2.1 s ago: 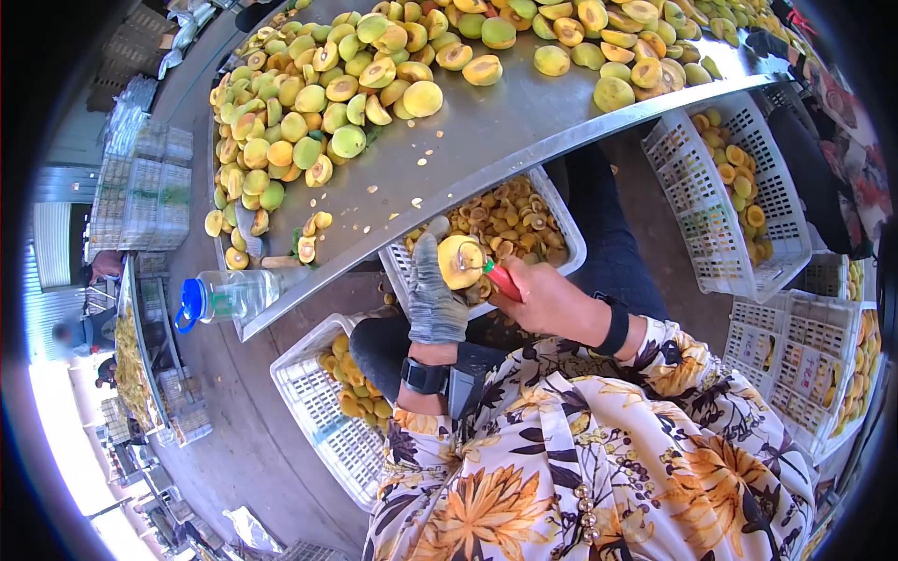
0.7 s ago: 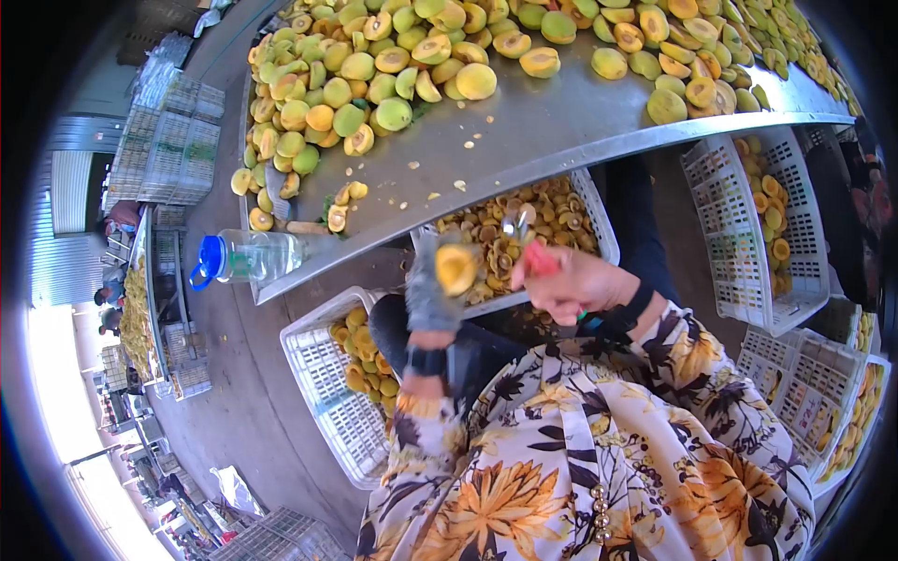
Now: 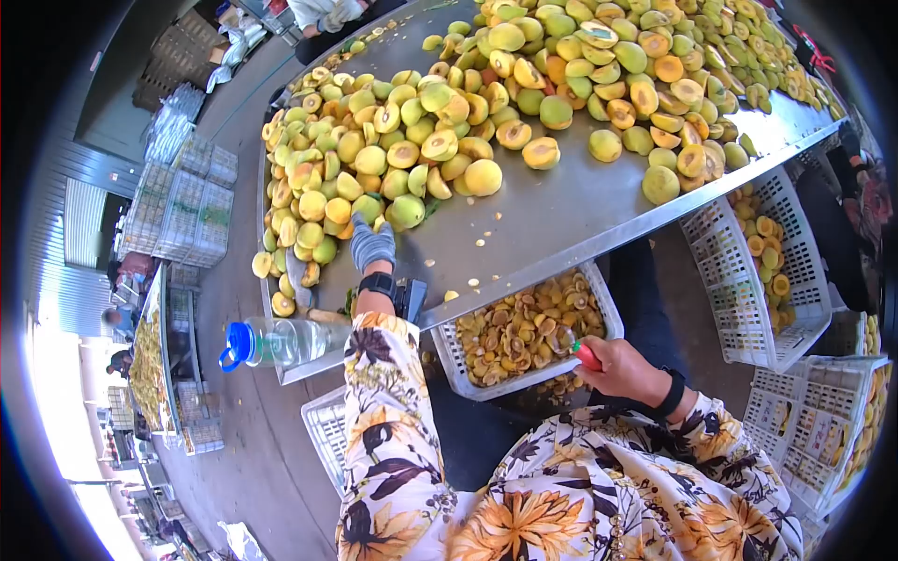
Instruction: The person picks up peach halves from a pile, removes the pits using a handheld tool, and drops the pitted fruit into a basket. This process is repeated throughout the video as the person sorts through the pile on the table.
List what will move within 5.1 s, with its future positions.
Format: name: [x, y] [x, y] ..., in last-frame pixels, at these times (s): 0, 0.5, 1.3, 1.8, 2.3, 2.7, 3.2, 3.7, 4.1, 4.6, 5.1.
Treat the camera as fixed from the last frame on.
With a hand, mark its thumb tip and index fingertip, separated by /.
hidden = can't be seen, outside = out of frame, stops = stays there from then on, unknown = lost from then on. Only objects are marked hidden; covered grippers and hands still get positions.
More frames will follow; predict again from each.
red-handled pitting tool: [582, 353] [511, 295] [531, 354] [520, 360] [513, 375] [512, 364] [534, 361] [548, 330] [527, 334] [553, 351] [560, 353]
yellow peach half: [380, 226] [479, 316] [521, 336] [505, 346] [502, 357] [469, 349] hidden hidden hidden hidden hidden
yellow-green peach half: [407, 210] [407, 210] [407, 210] [407, 210] [407, 210] [407, 210] [407, 210] [423, 239] [502, 308] [541, 327] [554, 328]
yellow-green peach half: [397, 224] [397, 224] [397, 224] [397, 224] [397, 224] [397, 224] [397, 224] [463, 246] [471, 250] stops
left hand: [392, 225]/[356, 213] [495, 345]/[461, 276] [499, 325]/[506, 304] [489, 320]/[509, 314] [493, 322]/[508, 334] [448, 328]/[458, 322] [392, 282]/[371, 255] [408, 233]/[419, 222] [475, 312]/[489, 288] [530, 318]/[531, 300] [541, 317]/[542, 300]
right hand: [577, 371]/[581, 352] [487, 318]/[489, 300] [525, 374]/[533, 356] [523, 379]/[527, 368] [520, 401]/[514, 399] [517, 396]/[507, 397] [537, 374]/[541, 360] [545, 350]/[548, 324] [520, 356]/[530, 335] [545, 370]/[557, 349] [555, 373]/[564, 356]

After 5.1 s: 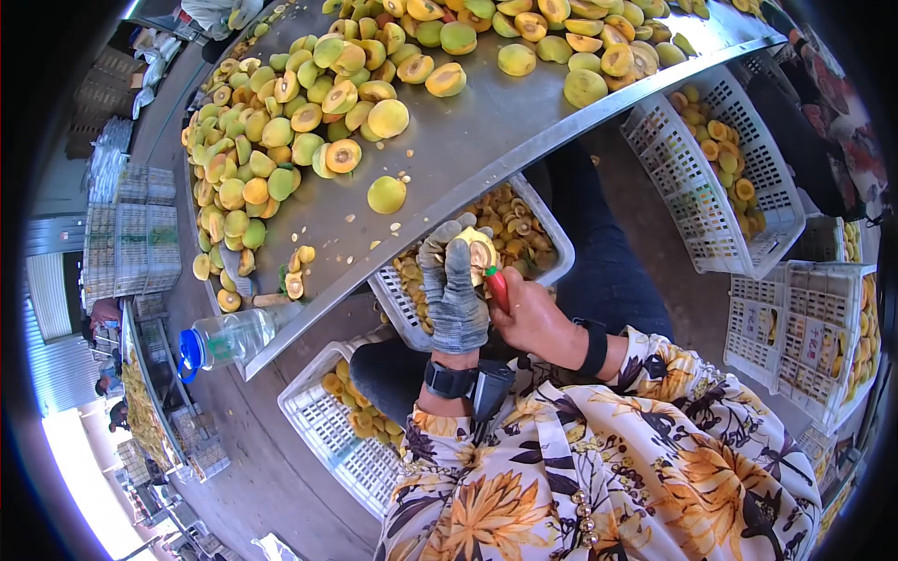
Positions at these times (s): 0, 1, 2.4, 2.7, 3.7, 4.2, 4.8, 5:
red-handled pitting tool: [495, 283] [450, 314] [433, 322] [472, 301] [430, 249] [438, 275] [461, 290] [449, 299]
yellow-green peach half: [476, 255] [427, 297] [413, 291] [340, 380] hidden hidden hidden hidden
yellow-green peach half: [386, 194] [386, 194] [386, 194] [386, 194] [409, 274] [391, 258] [447, 254] [430, 276]
left hand: [455, 246]/[456, 228] [419, 270]/[431, 266] [393, 267]/[414, 263] [332, 367]/[320, 356] [415, 253]/[426, 225] [344, 254]/[378, 234] [422, 240]/[434, 226] [407, 248]/[427, 246]
right hand: [494, 307]/[501, 286] [470, 343]/[464, 339] [446, 359]/[435, 358] [482, 320]/[483, 309] [417, 274]/[418, 236] [431, 295]/[438, 267] [460, 313]/[461, 297] [455, 317]/[453, 305]

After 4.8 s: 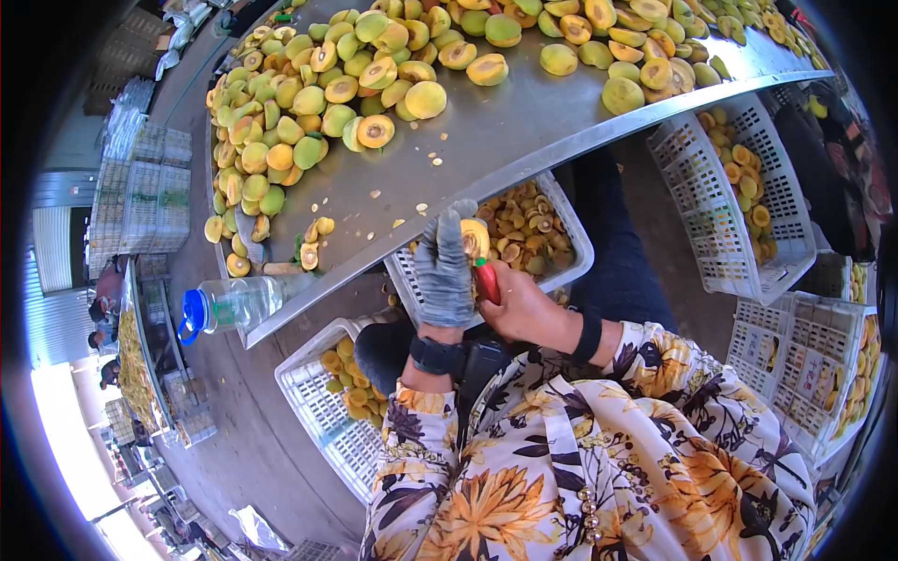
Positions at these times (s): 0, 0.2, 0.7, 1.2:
red-handled pitting tool: [485, 276] [472, 284] [461, 300] [481, 300]
yellow-green peach half: [474, 240] [453, 260] [452, 269] [339, 323]
left hand: [456, 221]/[467, 209] [438, 228]/[457, 229] [429, 234]/[451, 241] [326, 310]/[325, 299]
right hand: [482, 299]/[485, 284] [475, 304]/[474, 291] [471, 342]/[462, 335] [493, 341]/[483, 333]

